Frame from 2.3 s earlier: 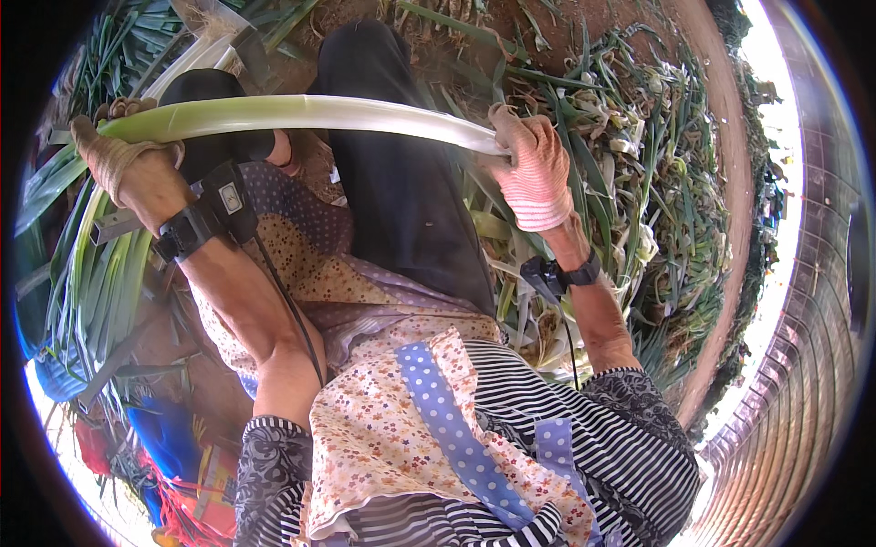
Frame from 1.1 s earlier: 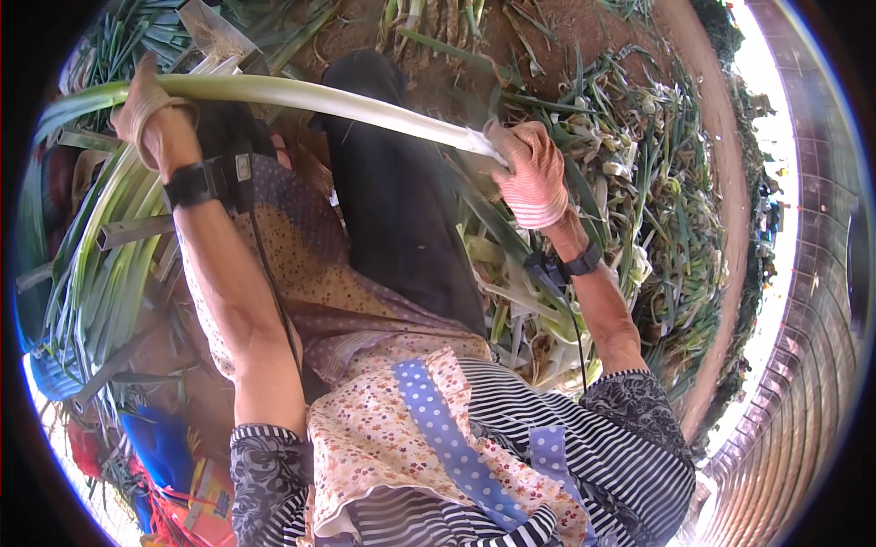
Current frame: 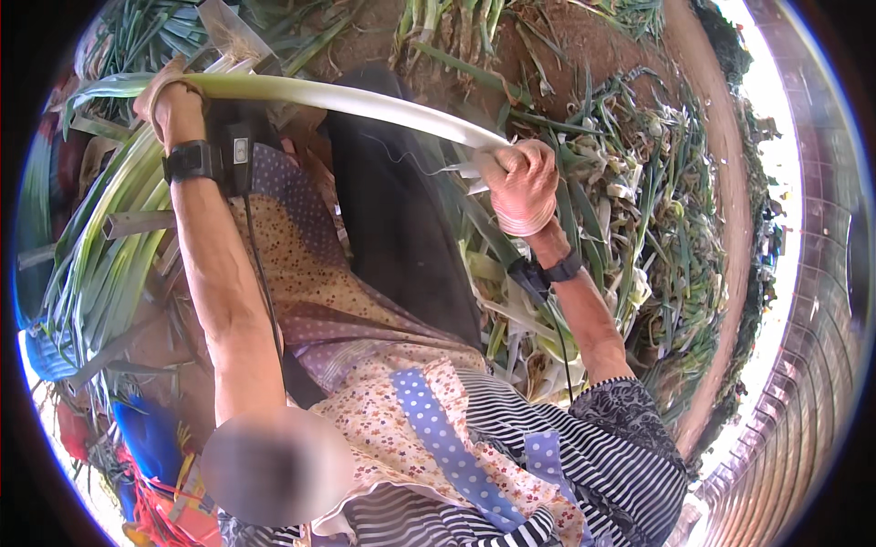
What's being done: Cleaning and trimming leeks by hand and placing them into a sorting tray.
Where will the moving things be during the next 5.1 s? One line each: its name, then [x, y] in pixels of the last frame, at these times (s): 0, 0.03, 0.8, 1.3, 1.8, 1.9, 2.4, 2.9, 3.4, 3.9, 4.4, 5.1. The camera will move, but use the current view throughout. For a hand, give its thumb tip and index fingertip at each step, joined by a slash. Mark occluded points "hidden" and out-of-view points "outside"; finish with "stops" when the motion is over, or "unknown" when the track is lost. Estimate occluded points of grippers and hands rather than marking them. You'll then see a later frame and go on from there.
leek with white stalk and green leaves: [287, 90] [289, 90] [265, 105] [222, 92] [197, 117] [180, 123] [97, 149] [82, 165] [107, 161] [119, 164] [135, 148] [136, 154]
left hand: [176, 54]/[174, 70] [175, 54]/[174, 70] [118, 113]/[153, 90] [114, 138]/[159, 60] [85, 132]/[133, 64] [64, 151]/[111, 80] unknown
right hand: [496, 169]/[484, 159] [497, 168]/[485, 161] [536, 152]/[549, 134] [538, 186]/[548, 171] [491, 210]/[503, 187] [503, 210]/[516, 187] [374, 121]/[362, 81] [219, 43]/[211, 34] [238, 59]/[232, 58] [209, 90]/[204, 73] [176, 115]/[172, 102] [180, 120]/[192, 105]

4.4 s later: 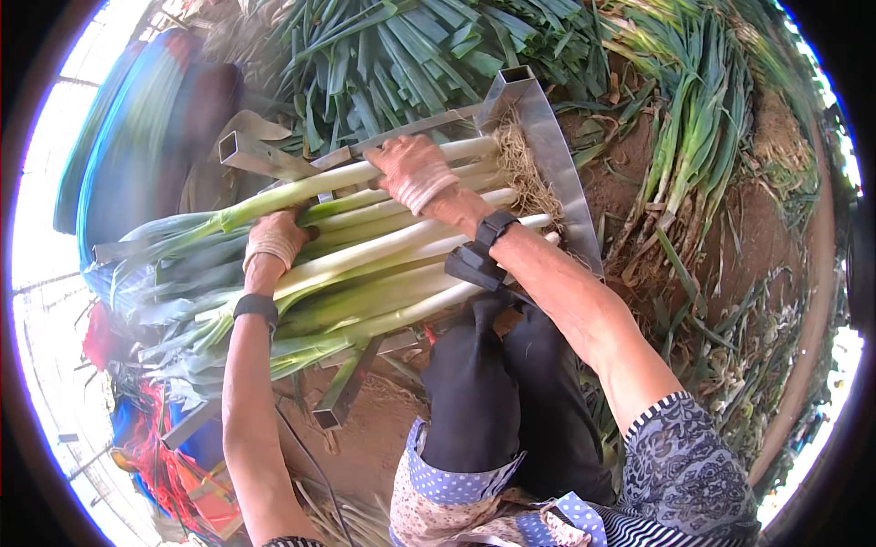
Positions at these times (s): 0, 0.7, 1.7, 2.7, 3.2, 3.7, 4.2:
leek with white stalk and green leaves: [308, 189] [306, 194] [303, 198] [338, 192] stops
right hand: [379, 180]/[378, 158] [383, 187]/[401, 171] [441, 192]/[437, 154] [430, 204]/[434, 164] [462, 185]/[458, 158] stops

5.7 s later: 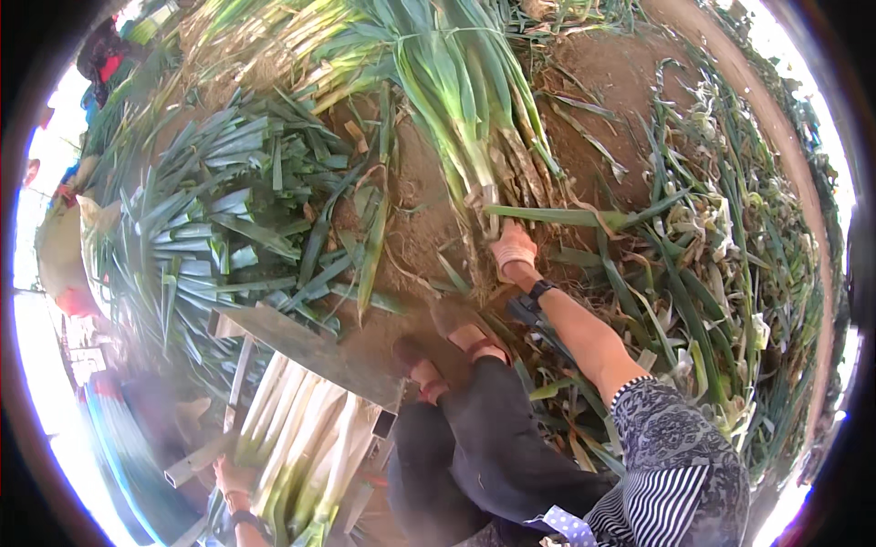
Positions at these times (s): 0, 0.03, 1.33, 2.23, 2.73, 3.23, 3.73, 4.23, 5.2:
leek with white stalk and green leaves: [479, 164] [479, 164] [682, 310] [642, 284] [602, 291] [600, 305] [605, 317] [593, 295] [655, 348]
left hand: [258, 469]/[228, 449] [258, 469]/[228, 450] [700, 264]/[683, 228] [650, 233]/[643, 249] [541, 184]/[552, 210] [509, 174]/[514, 207] [524, 172]/[520, 185] [532, 159]/[535, 168] [593, 189]/[592, 210]
right hand: [490, 241]/[508, 226] [487, 241]/[506, 227] [675, 440]/[699, 399] [664, 436]/[670, 432] [701, 458]/[705, 453] [662, 391]/[690, 355] [679, 422]/[675, 415] [712, 428]/[730, 397] [703, 467]/[698, 456]

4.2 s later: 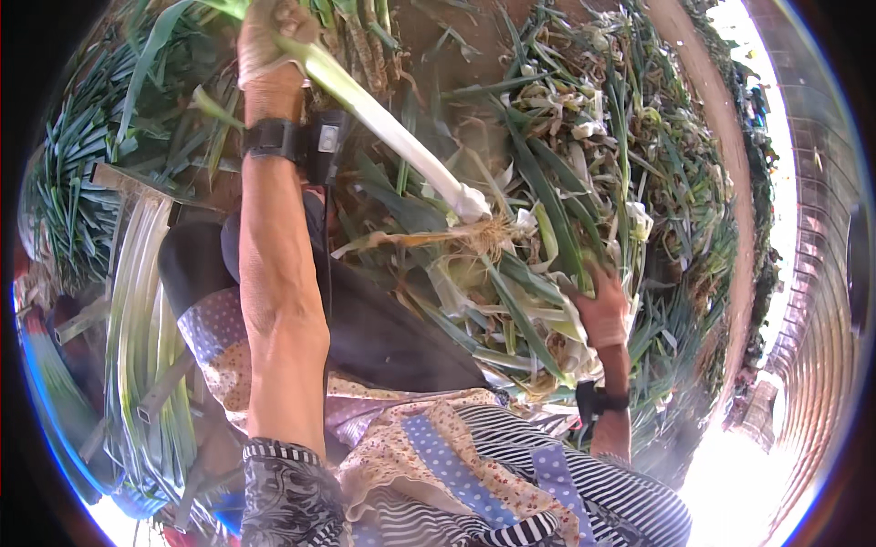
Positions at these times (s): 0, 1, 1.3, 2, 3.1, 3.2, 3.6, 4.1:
leek with white stalk and green leaves: [349, 96] [410, 137] [368, 99] [356, 66] [355, 72] [353, 64] [384, 60] [387, 40]
left hand: outside [359, 17]/[360, 34] outside outside [260, 17]/[378, 8] [252, 20]/[374, 8] outside outside/[403, 7]
right hand: [565, 294]/[586, 261] [529, 316]/[527, 305] [573, 332]/[581, 306] [502, 264]/[515, 258] [417, 206]/[402, 196] [430, 236]/[424, 226] [549, 216]/[557, 212] [408, 87]/[415, 19]

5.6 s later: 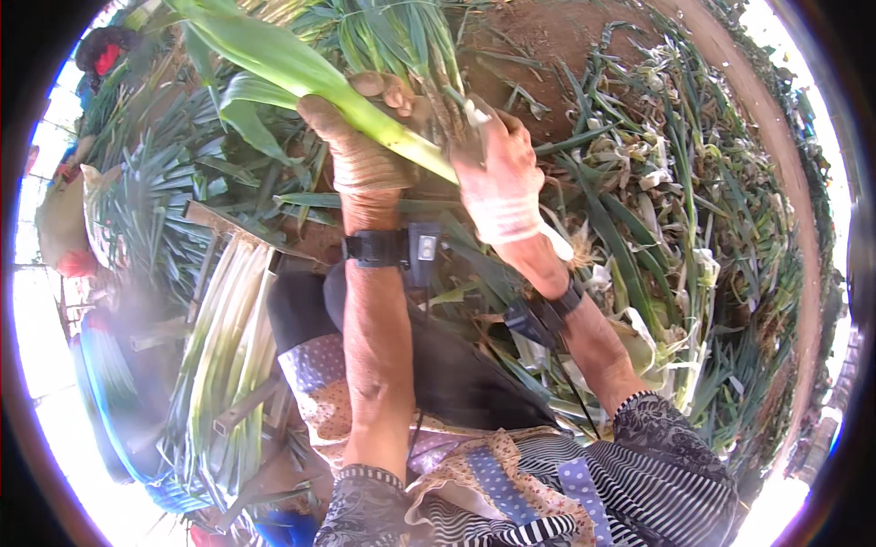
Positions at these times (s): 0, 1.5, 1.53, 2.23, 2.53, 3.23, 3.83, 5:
leek with white stalk and green leaves: [400, 139] [440, 145] [430, 153] [424, 179] [414, 204] [416, 198] [379, 149] [391, 162]
left hand: [294, 114]/[378, 95] [339, 98]/[439, 98] [336, 99]/[439, 101] [301, 91]/[376, 89] [274, 102]/[354, 98] [274, 97]/[361, 84] [276, 117]/[339, 79] [275, 119]/[366, 69]
right hand: [462, 154]/[478, 113] [507, 155]/[503, 137] [510, 157]/[498, 134] [481, 234]/[477, 215] [527, 252]/[519, 252] [582, 342]/[590, 324] [529, 273]/[548, 254] [466, 208]/[471, 182]

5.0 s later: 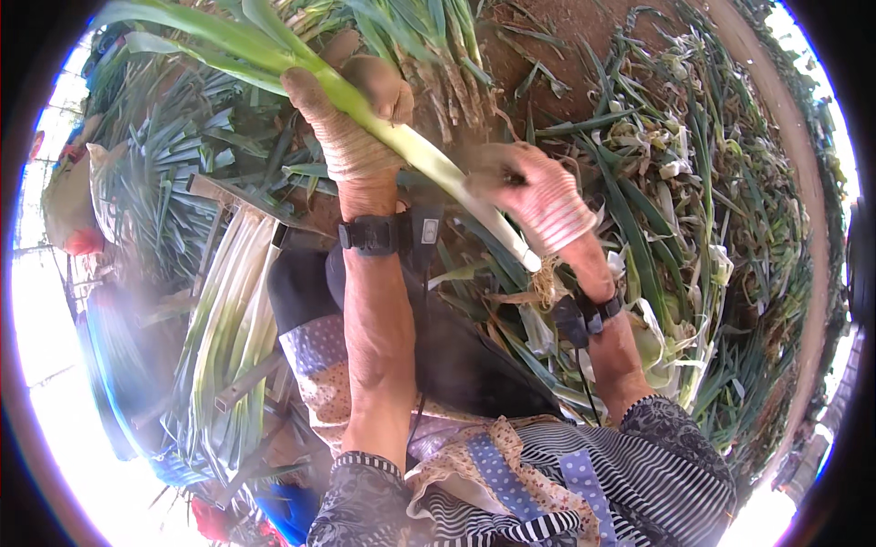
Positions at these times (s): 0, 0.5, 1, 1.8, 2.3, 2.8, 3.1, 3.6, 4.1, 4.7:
leek with white stalk and green leaves: [397, 137] [403, 158] [410, 185] [409, 175] [405, 172] [411, 172] [417, 178] [416, 178] [414, 173] [427, 164]
left hand: [269, 94]/[370, 38] [261, 88]/[372, 70] [300, 68]/[381, 32] [262, 77]/[347, 32] [245, 79]/[301, 55] [263, 83]/[311, 80] [266, 84]/[319, 81] [273, 89]/[312, 103] [286, 93]/[319, 111] [295, 90]/[323, 105]
right hand: [477, 187]/[483, 160] [560, 202]/[564, 208] [565, 282]/[566, 274] [515, 281]/[516, 249] [544, 292]/[562, 243] [528, 282]/[538, 230] [530, 290]/[540, 249] [540, 291]/[553, 268] [555, 275]/[552, 265] [560, 264]/[577, 233]

